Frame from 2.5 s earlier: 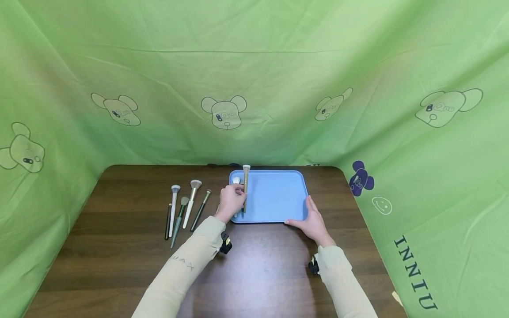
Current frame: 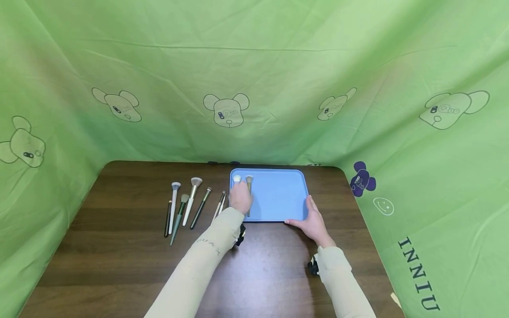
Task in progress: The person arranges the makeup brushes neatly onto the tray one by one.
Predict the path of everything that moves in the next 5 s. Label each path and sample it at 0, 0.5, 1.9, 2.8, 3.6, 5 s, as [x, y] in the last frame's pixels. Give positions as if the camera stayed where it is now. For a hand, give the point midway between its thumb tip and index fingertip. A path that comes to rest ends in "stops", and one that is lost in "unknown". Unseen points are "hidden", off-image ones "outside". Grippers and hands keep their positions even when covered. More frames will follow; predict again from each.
left hand: [253, 193] [256, 184] [230, 190] [183, 201] [163, 208] [163, 223]

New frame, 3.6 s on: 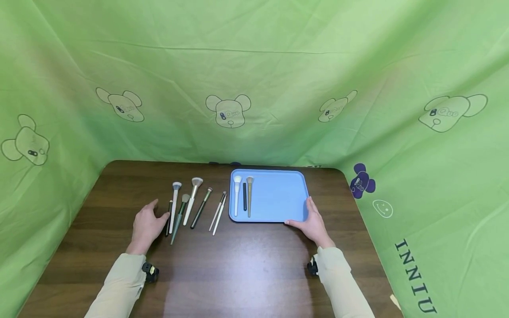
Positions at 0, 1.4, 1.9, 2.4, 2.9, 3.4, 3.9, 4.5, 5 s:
small black makeup brush: [169, 218] [165, 214] [160, 203] [160, 197] [168, 194] [180, 190] [195, 189] [205, 186] [217, 185]
left hand: [164, 207] [164, 222] [158, 211] [161, 204] [171, 201] [183, 197] [199, 196] [209, 192] [221, 191]

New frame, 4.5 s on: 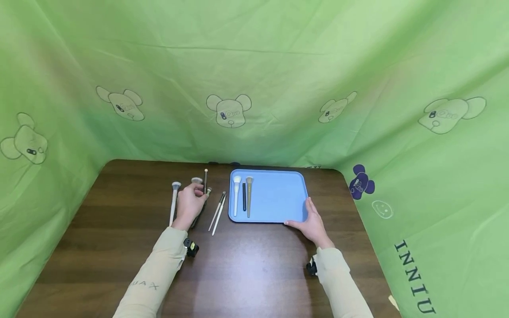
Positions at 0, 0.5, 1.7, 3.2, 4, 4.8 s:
small black makeup brush: [205, 185] [217, 185] [246, 187] [254, 192] stops
left hand: [209, 192] [221, 190] [251, 192] [257, 197] [258, 200] [260, 185]

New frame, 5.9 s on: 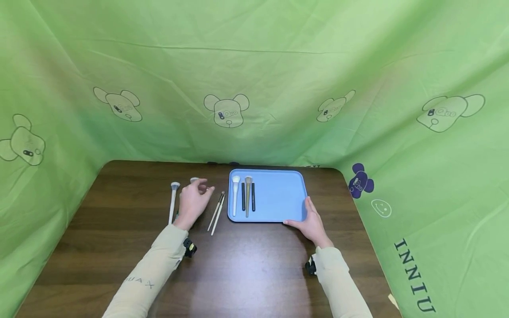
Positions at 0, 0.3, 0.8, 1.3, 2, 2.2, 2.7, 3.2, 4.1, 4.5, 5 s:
white makeup brush with gray bristles: [172, 207] [172, 207] [172, 207] [170, 209] [172, 210] [172, 209] [171, 206] [169, 204] [174, 197] [178, 194] [187, 191]
left hand: [214, 184] [192, 190] [172, 200] [173, 210] [173, 217] [174, 214] [174, 212] [174, 210] [179, 203] [182, 197] [188, 193]

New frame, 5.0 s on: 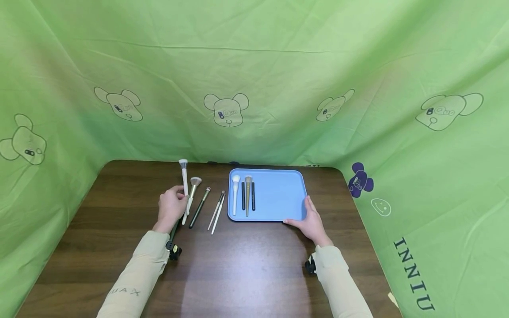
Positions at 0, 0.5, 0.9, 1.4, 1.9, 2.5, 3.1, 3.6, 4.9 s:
white makeup brush with gray bristles: [185, 186] [201, 188] [213, 188] [228, 188] [241, 187] [254, 185] [257, 189] [260, 193] [259, 196]
left hand: [188, 192] [205, 194] [217, 194] [232, 194] [246, 192] [257, 191] [262, 195] [265, 198] [266, 182]

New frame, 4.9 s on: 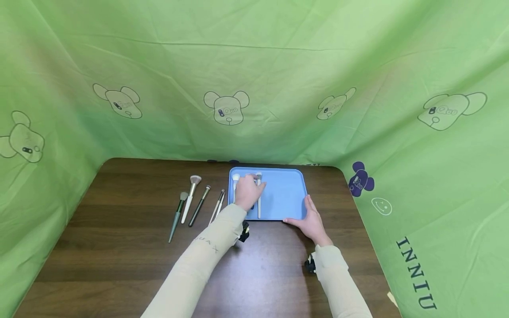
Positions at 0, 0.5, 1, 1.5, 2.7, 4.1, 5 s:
large green makeup brush: [177, 216] [177, 216] [177, 216] [177, 216] [174, 217] [169, 202] [180, 195]
left hand: [267, 181] [246, 178] [222, 187] [191, 200] [179, 224] [173, 211] [184, 203]

